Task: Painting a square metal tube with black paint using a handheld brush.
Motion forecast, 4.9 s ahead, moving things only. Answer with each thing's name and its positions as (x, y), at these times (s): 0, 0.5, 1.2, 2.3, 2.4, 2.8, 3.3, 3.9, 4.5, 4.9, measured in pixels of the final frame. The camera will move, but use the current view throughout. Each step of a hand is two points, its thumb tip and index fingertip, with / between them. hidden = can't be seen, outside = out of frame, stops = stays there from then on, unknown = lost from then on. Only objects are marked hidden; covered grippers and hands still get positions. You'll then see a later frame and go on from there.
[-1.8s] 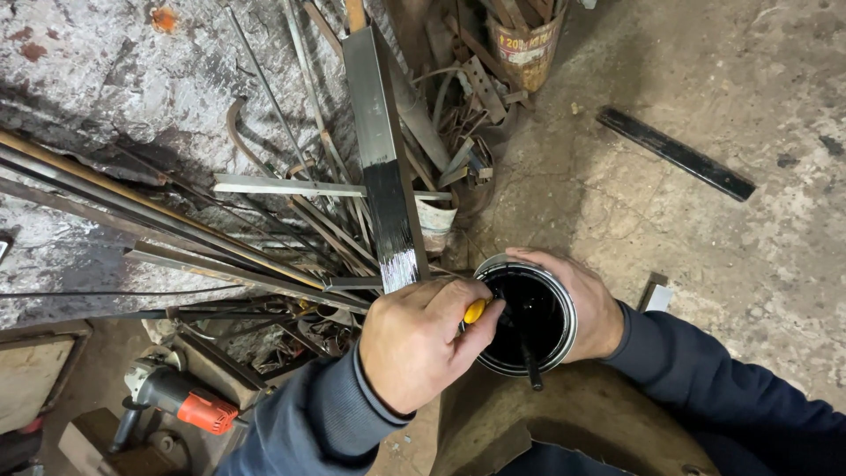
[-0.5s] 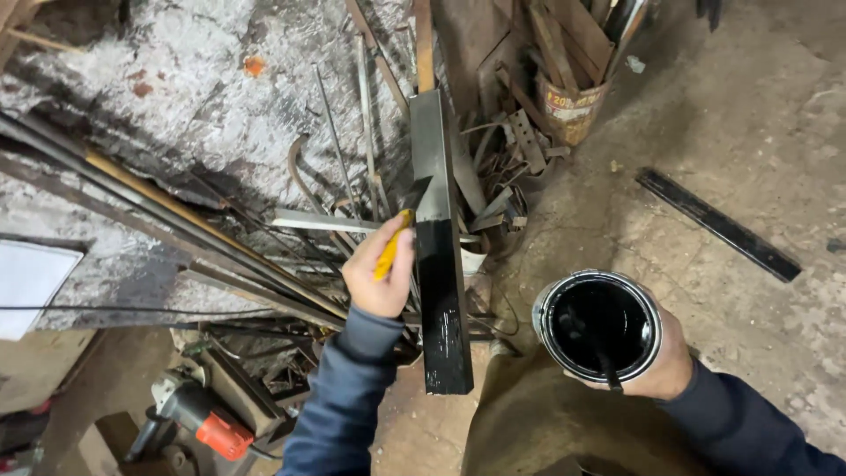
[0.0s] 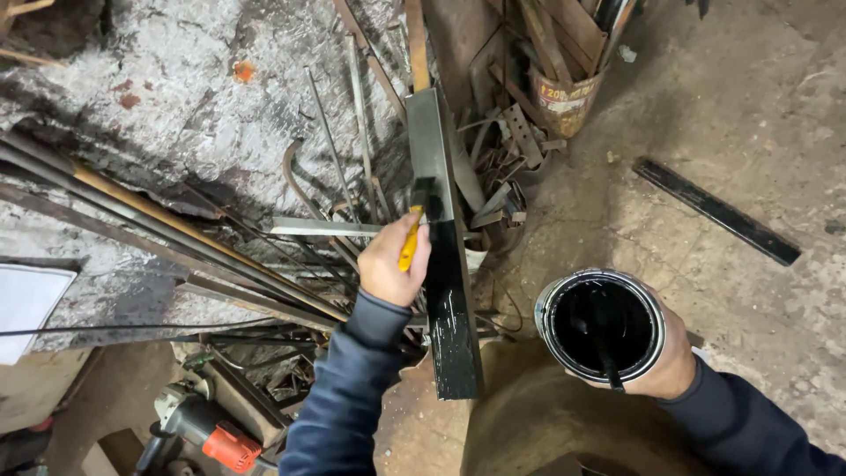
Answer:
yellow-handled paintbrush: (415, 222) (416, 255) (410, 243) (424, 247) (425, 235) (430, 225) (425, 226) (406, 202) (405, 206) (411, 214)
left hand: (423, 236)/(416, 223) (420, 263)/(415, 251) (415, 243)/(409, 232) (436, 250)/(429, 237) (436, 250)/(429, 237) (438, 243)/(432, 229) (430, 230)/(423, 220) (414, 215)/(405, 206) (411, 218)/(405, 208) (417, 223)/(409, 215)

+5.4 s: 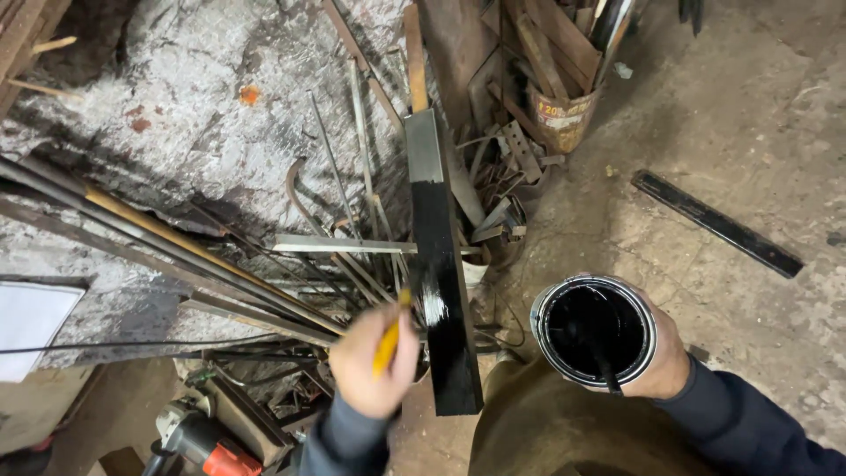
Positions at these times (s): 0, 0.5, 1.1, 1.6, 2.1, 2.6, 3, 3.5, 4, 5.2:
yellow-handled paintbrush: (399, 315) (432, 334) (487, 452) (539, 377) (536, 370) (515, 377) (397, 367) (398, 205) (403, 202) (417, 212)
open can of black paint: (595, 332) (605, 329) (560, 358) (562, 369) (563, 370) (560, 366) (541, 340) (576, 343) (588, 341) (599, 333)
left hand: (407, 316)/(401, 306) (439, 342)/(438, 332) (493, 466)/(469, 446) (556, 385)/(538, 366) (553, 377)/(536, 358) (521, 378)/(505, 368) (361, 375)/(369, 373) (402, 209)/(396, 195) (409, 206)/(404, 195) (426, 204)/(420, 197)
right hand: (577, 374)/(590, 286) (579, 372)/(602, 292) (554, 389)/(568, 300) (555, 398)/(578, 309) (553, 394)/(575, 311) (552, 395)/(574, 307) (539, 378)/(553, 287) (564, 385)/(592, 296) (574, 380)/(601, 298) (581, 370)/(601, 288)

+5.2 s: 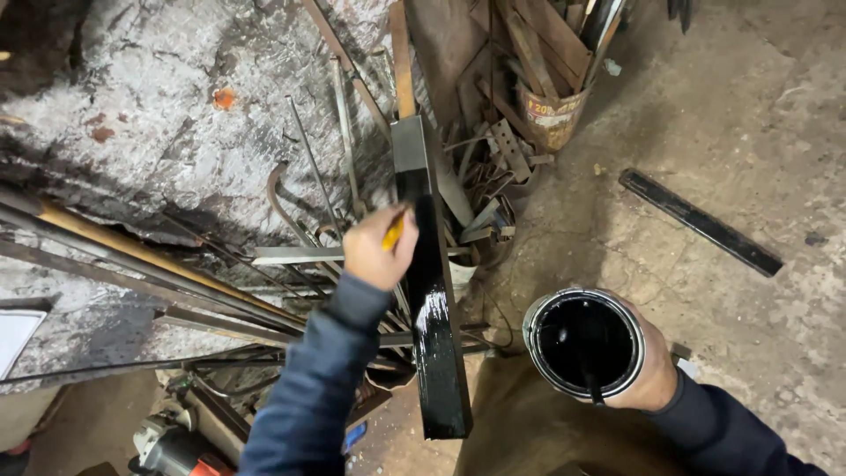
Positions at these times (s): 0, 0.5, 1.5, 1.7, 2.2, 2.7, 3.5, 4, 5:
yellow-handled paintbrush: (399, 222) (394, 219) (374, 230) (383, 214) (406, 294) (377, 297) (388, 439) (540, 419) (528, 392)
open can of black paint: (586, 344) (586, 336) (589, 329) (585, 332) (583, 322) (576, 326) (571, 355) (550, 378) (550, 379)
left hand: (408, 214)/(402, 206) (405, 209)/(399, 197) (384, 213)/(379, 215) (391, 209)/(384, 206) (412, 297)/(410, 284) (388, 292)/(385, 283) outside/(377, 450) (553, 430)/(534, 415) (540, 398)/(526, 383)
right hand: (568, 380)/(587, 298) (566, 376)/(586, 295) (567, 373)/(586, 292) (565, 374)/(583, 291) (564, 369)/(568, 295) (558, 372)/(574, 287) (558, 379)/(559, 307) (547, 404)/(560, 322) (547, 406)/(559, 319)

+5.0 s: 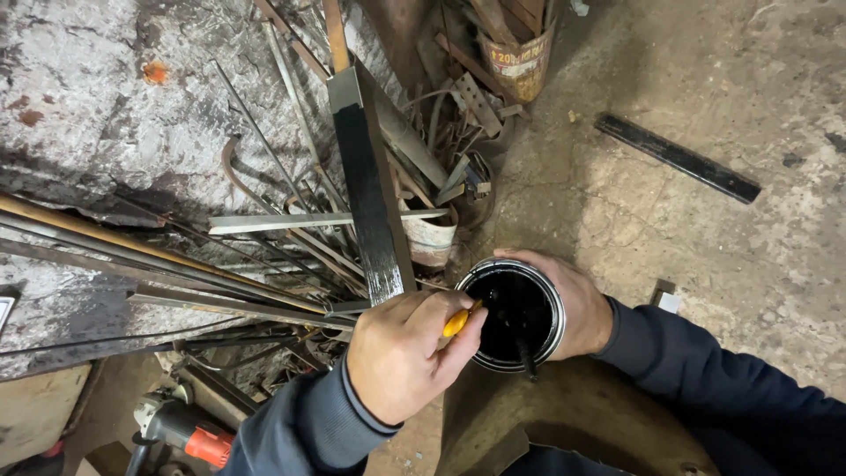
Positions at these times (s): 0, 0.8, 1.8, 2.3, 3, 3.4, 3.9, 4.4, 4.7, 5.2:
yellow-handled paintbrush: (465, 315) (328, 292) (343, 144) (347, 152) (340, 143) (329, 138) (341, 174) (336, 200) (346, 134) (349, 123)
open can of black paint: (509, 313) (493, 255) (558, 206) (559, 202) (564, 204) (568, 198) (567, 201) stops
left hand: (477, 320)/(462, 306) (281, 314)/(313, 294) (350, 149)/(344, 141) (351, 155)/(345, 148) (341, 141)/(335, 137) (335, 137)/(331, 134) (345, 171)/(338, 163) (341, 192)/(335, 188) (351, 134)/(343, 127) (355, 125)/(348, 121)
right hand: (511, 341)/(511, 254) (501, 291)/(487, 200) (556, 253)/(546, 183) (554, 248)/(549, 170) (559, 249)/(553, 173) (563, 248)/(556, 179) (560, 247)/(554, 175) (559, 248)/(560, 170) (555, 247)/(552, 171) (555, 246)/(557, 164)

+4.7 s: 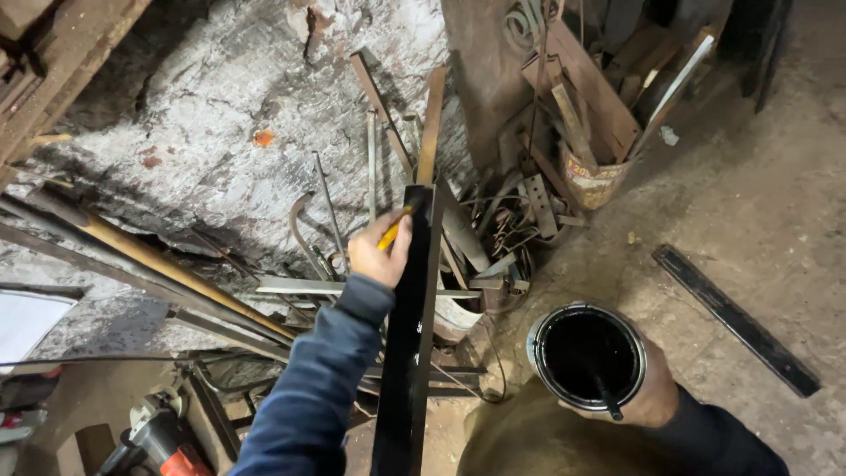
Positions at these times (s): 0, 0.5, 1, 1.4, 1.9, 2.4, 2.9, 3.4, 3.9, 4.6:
yellow-handled paintbrush: (400, 221) (406, 209) (405, 237) (397, 257) (405, 257) (406, 269) (415, 203) (414, 225) (394, 342) (394, 361)
open can of black paint: (588, 357) (588, 351) (589, 351) (588, 353) (589, 353) (589, 353) (591, 356) (592, 358) (598, 363) (581, 389)
left hand: (404, 223)/(400, 212) (411, 215)/(406, 206) (409, 237)/(404, 227) (402, 259)/(396, 247) (410, 255)/(407, 243) (410, 275)/(408, 260) (423, 209)/(417, 197) (419, 228)/(411, 215) (403, 340)/(399, 326) (399, 371)/(397, 361)
right hand: (569, 398)/(587, 322) (569, 396)/(594, 316) (569, 392)/(588, 314) (569, 394)/(590, 322) (569, 394)/(590, 318) (570, 399)/(590, 318) (570, 400)/(587, 324) (572, 400)/(587, 323) (577, 409)/(586, 337) (556, 435)/(577, 361)

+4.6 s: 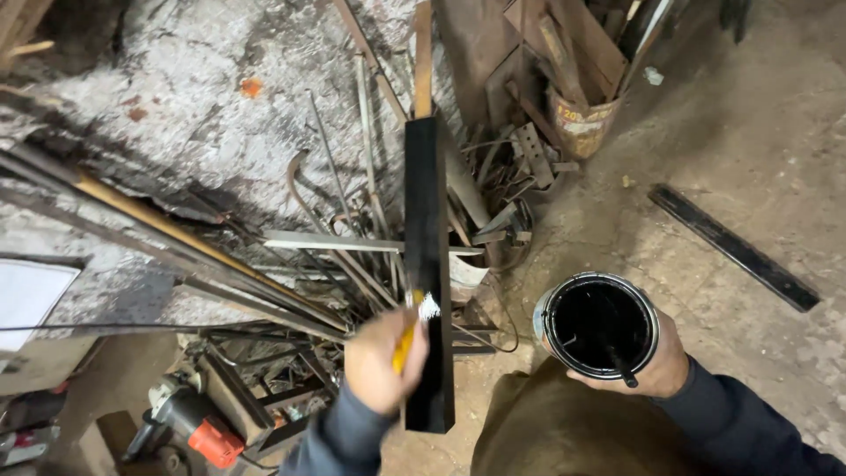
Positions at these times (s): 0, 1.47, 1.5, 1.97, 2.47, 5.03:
yellow-handled paintbrush: (412, 317) outside outside outside hidden hidden
open can of black paint: (599, 327) (595, 373) (594, 377) outside outside hidden
left hand: (418, 326)/(415, 317) outside outside outside outside unknown
right hand: (578, 374)/(592, 300) (575, 425)/(572, 343) (575, 429)/(572, 348) outside/(535, 440) outside (524, 313)/(528, 305)

